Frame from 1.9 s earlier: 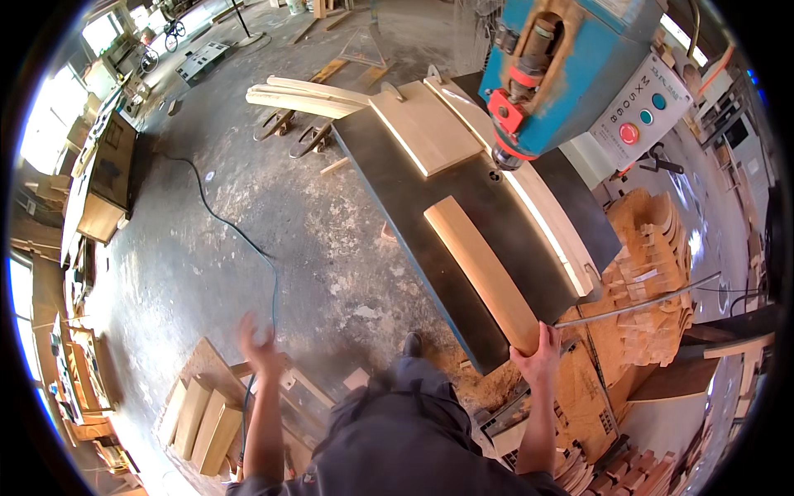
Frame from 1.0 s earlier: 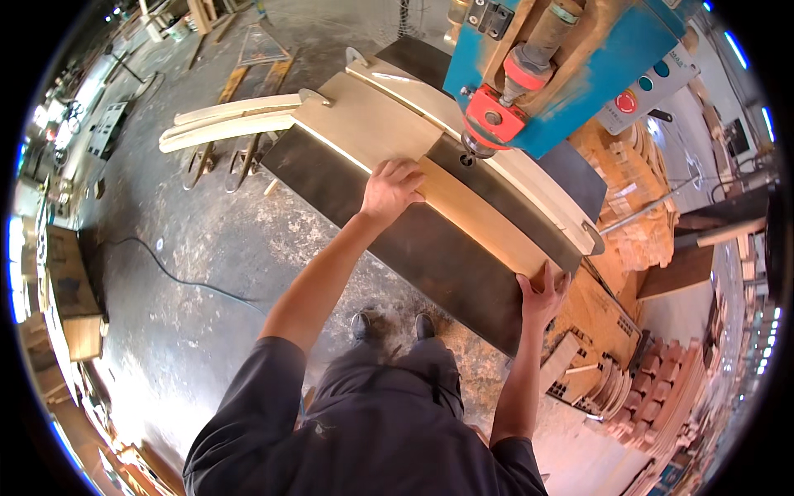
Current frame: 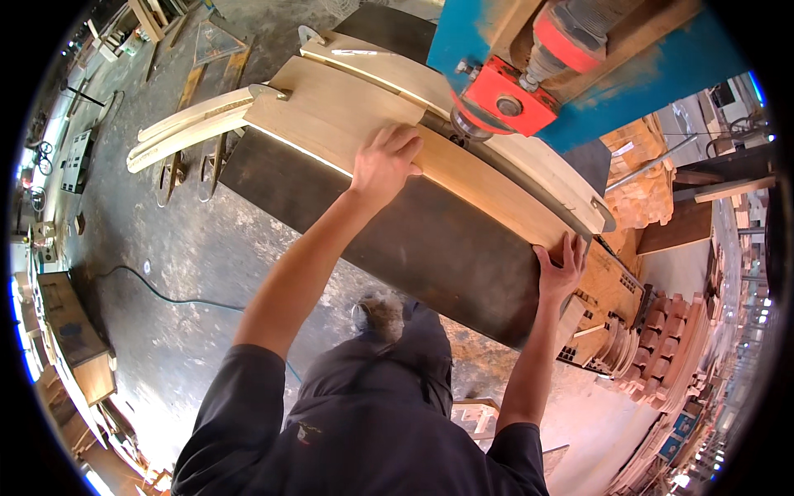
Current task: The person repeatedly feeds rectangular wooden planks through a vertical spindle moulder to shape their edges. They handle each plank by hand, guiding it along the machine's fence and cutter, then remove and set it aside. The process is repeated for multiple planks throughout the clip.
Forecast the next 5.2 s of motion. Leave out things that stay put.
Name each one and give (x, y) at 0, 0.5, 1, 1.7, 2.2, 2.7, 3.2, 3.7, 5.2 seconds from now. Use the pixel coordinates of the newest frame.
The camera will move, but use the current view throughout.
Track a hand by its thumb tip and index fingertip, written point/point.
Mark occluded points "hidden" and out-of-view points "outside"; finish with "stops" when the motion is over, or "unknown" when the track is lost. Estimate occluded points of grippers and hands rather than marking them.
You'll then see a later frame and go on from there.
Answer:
wooden plank: (494, 195) (500, 194) (505, 193) (503, 190) (507, 186) (506, 182) (509, 181) (504, 178) (492, 171)
left hand: (415, 173)/(416, 147) (417, 166)/(426, 130) (425, 164)/(433, 128) (424, 159)/(433, 128) (425, 155)/(435, 125) (429, 155)/(439, 123) (433, 154)/(440, 121) (434, 153)/(440, 120) (477, 161)/(436, 155)
right hand: (539, 247)/(568, 234) (539, 244)/(569, 232) (543, 242)/(571, 230) (545, 240)/(573, 227) (546, 238)/(573, 225) stops

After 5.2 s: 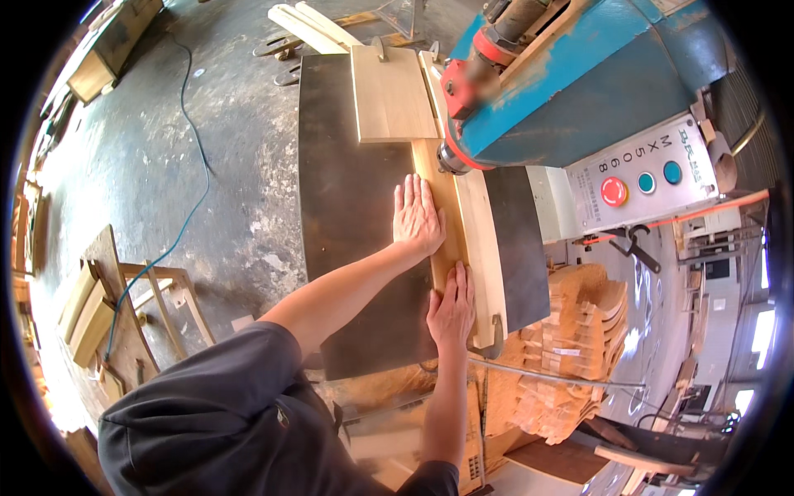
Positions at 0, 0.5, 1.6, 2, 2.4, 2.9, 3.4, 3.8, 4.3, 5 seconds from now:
wooden plank: (444, 226) (444, 230) (444, 237) (445, 243) (447, 250) (449, 260) (450, 264) (452, 273) (442, 281) (430, 259)
left hand: (441, 210)/(420, 179) (442, 212)/(422, 183) (441, 217)/(422, 189) (443, 223)/(423, 195) unknown
right hand: (435, 292)/(453, 269) (436, 308)/(448, 278) (437, 315)/(448, 284) unknown

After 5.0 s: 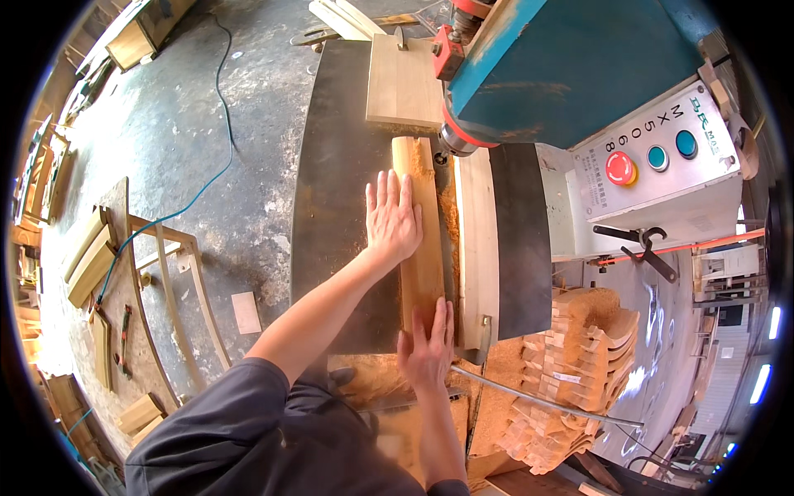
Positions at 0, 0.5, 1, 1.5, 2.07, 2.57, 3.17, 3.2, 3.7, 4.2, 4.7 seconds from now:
wooden plank: (423, 243) (425, 227) (428, 228) (427, 227) (428, 232) (427, 239) (428, 247) (428, 248) (428, 255) (423, 257) (428, 231)
left hand: (415, 208)/(403, 174) (420, 186)/(407, 155) unknown
right hand: (406, 333)/(418, 308) (411, 309)/(431, 287) (413, 307)/(429, 292) (412, 308)/(428, 293) (411, 314)/(428, 298) (411, 322)/(428, 306) (411, 332)/(428, 316) (411, 333)/(428, 316) (410, 340)/(427, 325) (408, 345)/(424, 328) (413, 313)/(429, 296)

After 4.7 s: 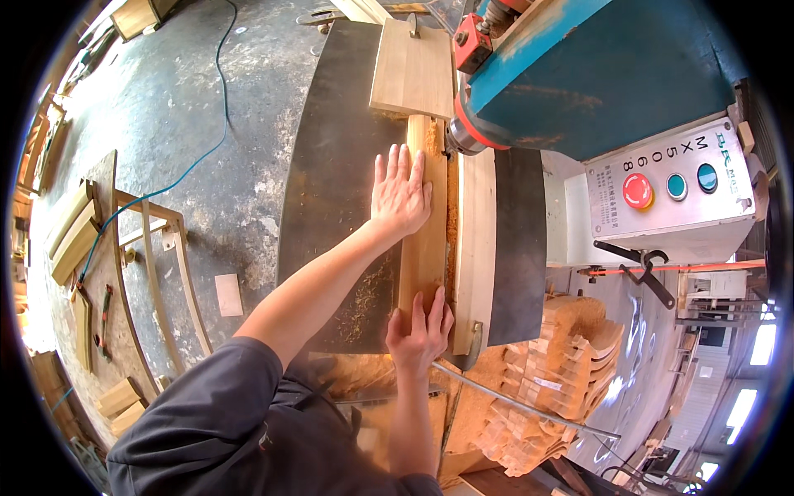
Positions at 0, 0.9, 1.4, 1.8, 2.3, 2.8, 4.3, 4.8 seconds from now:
wooden plank: (424, 228) (426, 232) (424, 246) (422, 259) (425, 238) (428, 225) (430, 242) (428, 247)
right hand: (402, 312)/(420, 296) (402, 317)/(421, 301) (401, 330)/(418, 316) (398, 344)/(416, 330) (402, 324)/(418, 308) (408, 309)/(424, 293) (407, 326)/(423, 311) (405, 333)/(423, 318)

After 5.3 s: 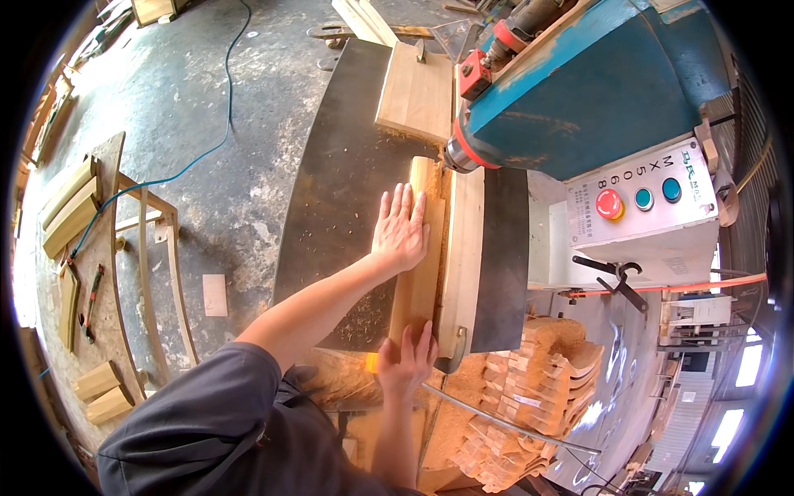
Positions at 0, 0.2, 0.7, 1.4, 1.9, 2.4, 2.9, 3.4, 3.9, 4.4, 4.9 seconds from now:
wooden plank: (418, 262) (418, 263) (416, 269) (422, 238) (424, 236) (425, 239) (423, 244) (424, 248) (423, 253) (423, 257) (409, 295)
right hand: (392, 341)/(408, 328) (390, 344)/(408, 329) (389, 351)/(405, 337) (398, 313)/(413, 301) (401, 310)/(415, 302) (400, 313)/(414, 304) (400, 318)/(414, 309) (400, 326)/(413, 317) (398, 332)/(412, 322) (398, 336)/(411, 327) (382, 378)/(401, 363)

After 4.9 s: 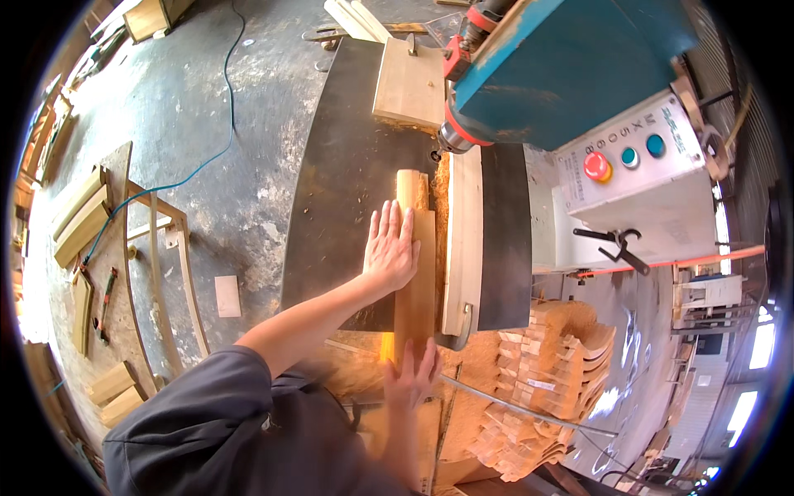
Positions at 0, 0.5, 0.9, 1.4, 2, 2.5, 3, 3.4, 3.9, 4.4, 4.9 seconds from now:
wooden plank: (416, 275) (394, 347) (401, 353) (408, 346) (394, 337) (402, 355) (373, 349) (366, 351) (333, 359) (311, 384) (358, 375)
orange air blow gun with blue hose: (77, 273) (77, 273) (77, 273) (77, 273) (77, 273) (77, 273) (77, 272) (52, 207) (260, 113) (287, 203) (242, 257)
left hand: (416, 244)/(408, 210) (382, 303)/(385, 289) (385, 267)/(371, 246) (397, 273)/(380, 234) (310, 283)/(309, 281) (123, 260)/(126, 259) (86, 246)/(86, 250) (81, 214)/(75, 201) (273, 132)/(273, 138) (287, 206)/(280, 205) (241, 265)/(249, 253)
right hand: (393, 360)/(411, 344) (388, 426)/(404, 404) (416, 438)/(417, 426) (408, 433)/(413, 419) (381, 426)/(395, 396) (375, 432)/(382, 405) (354, 442)/(367, 415) (343, 439)/(354, 408) (285, 449)/(304, 425) (255, 460)/(280, 438) (315, 443)/(354, 445)

